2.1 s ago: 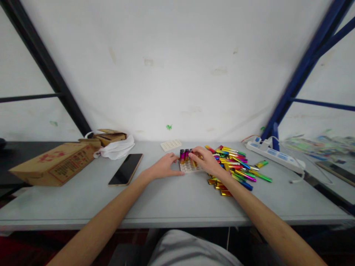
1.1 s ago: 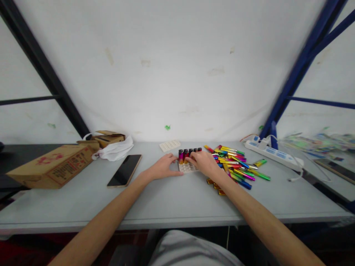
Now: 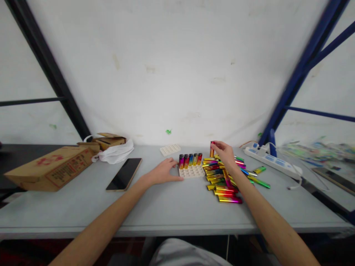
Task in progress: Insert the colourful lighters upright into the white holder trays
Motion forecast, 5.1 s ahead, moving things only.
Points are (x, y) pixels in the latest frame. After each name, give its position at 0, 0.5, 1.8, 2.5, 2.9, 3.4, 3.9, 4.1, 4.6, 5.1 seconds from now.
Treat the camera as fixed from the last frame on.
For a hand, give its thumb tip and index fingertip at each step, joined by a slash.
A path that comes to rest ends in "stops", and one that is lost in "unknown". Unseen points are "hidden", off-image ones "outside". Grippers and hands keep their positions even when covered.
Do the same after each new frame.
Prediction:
red and gold lighter: (212, 149) (200, 155) (201, 158) (201, 158) (197, 158) (192, 162) stops
blue and gold lighter: hidden hidden hidden hidden hidden hidden hidden hidden (223, 151) (218, 146)
right hand: (211, 144)/(211, 143) (199, 148)/(199, 156) (193, 155)/(200, 164) (195, 155)/(200, 163) (193, 157)/(197, 164) (189, 162)/(192, 164) (189, 163)/(194, 161) (188, 163)/(194, 164) (221, 152)/(219, 151) (220, 150)/(218, 149)

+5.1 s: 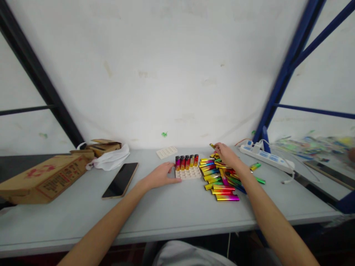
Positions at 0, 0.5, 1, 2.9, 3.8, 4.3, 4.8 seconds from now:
blue and gold lighter: (214, 146) (205, 154) (195, 159) hidden (191, 162) stops
right hand: (216, 150)/(214, 149) (202, 147)/(205, 154) (193, 152)/(195, 161) unknown

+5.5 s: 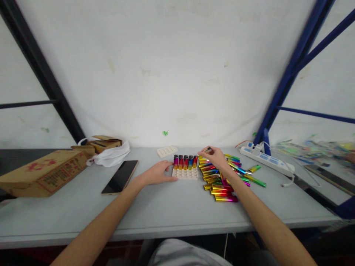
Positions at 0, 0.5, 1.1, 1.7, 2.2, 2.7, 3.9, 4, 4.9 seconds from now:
silver and gold lighter: (205, 150) (198, 154) (198, 159) (197, 159) (199, 156) (198, 161) (199, 158) stops
silver and gold lighter: hidden hidden hidden hidden hidden hidden (209, 159) (209, 158) (212, 150)
right hand: (199, 152)/(202, 155) (196, 150)/(193, 154) (192, 155)/(198, 165) (190, 157)/(199, 165) (193, 153)/(197, 162) (194, 157)/(201, 163) (208, 161)/(206, 159) (208, 161)/(206, 160) (213, 141)/(211, 147)

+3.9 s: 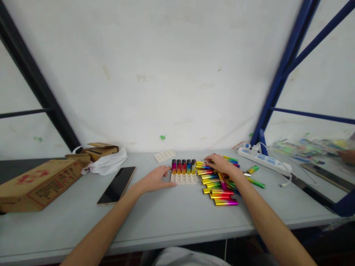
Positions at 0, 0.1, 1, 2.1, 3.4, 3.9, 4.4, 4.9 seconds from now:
silver and gold lighter: (207, 162) (207, 161) (210, 153) (196, 163) (195, 161) (185, 171) (179, 170) (177, 167)
left hand: (175, 184)/(170, 176) (175, 184)/(169, 177) (181, 182)/(171, 176) stops
right hand: (206, 164)/(204, 162) (206, 164)/(204, 163) (210, 144)/(209, 150) (191, 163)/(196, 168) (189, 160)/(192, 165) (182, 167)/(187, 172) (178, 170)/(181, 169) (182, 164)/(188, 168)

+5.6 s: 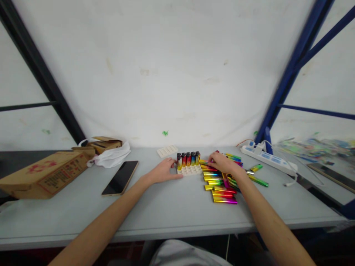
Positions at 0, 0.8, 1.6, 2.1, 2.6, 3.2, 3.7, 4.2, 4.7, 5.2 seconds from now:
blue and gold lighter: (211, 160) (202, 155) hidden hidden (197, 161) (197, 161) (191, 164) (188, 164) (186, 162) (184, 162)
right hand: (208, 163)/(210, 165) (201, 146)/(200, 151) unknown

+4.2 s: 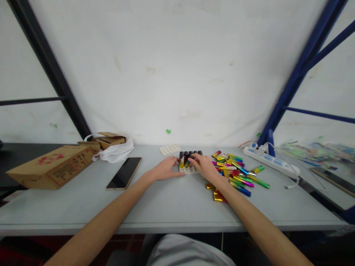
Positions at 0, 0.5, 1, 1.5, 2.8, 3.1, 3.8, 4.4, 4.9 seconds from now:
red and gold lighter: hidden hidden hidden (217, 151) (208, 145) (207, 148) (204, 154) stops
right hand: (189, 160)/(188, 159) (188, 159)/(190, 157) (185, 160)/(190, 159) (215, 150)/(215, 148) (205, 144)/(205, 146) unknown

